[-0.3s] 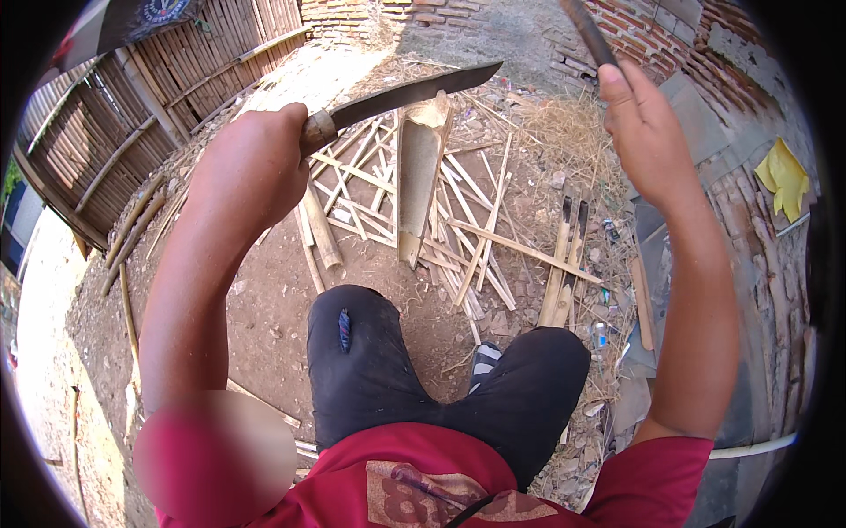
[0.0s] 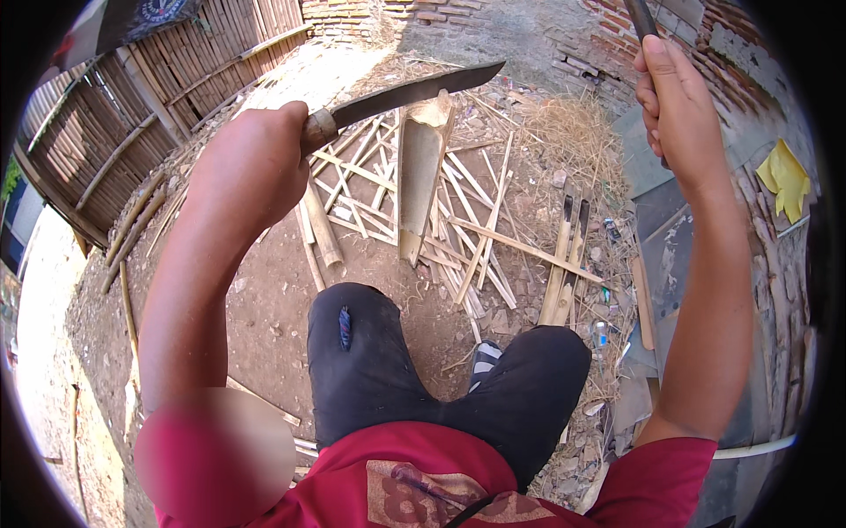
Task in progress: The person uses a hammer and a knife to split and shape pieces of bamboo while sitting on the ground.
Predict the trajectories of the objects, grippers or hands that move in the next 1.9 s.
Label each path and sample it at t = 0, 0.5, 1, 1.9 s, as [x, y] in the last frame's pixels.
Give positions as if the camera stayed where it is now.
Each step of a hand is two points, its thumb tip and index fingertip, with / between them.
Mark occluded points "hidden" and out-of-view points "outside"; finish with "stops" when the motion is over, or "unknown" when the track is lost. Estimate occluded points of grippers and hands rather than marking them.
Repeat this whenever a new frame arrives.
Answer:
hammer with dark-wrapped handle: [640, 16] [531, 78] [563, 52] [641, 18]
right hand: [624, 56]/[621, 90] [585, 97]/[597, 122] [598, 81]/[606, 112] [628, 62]/[624, 93]

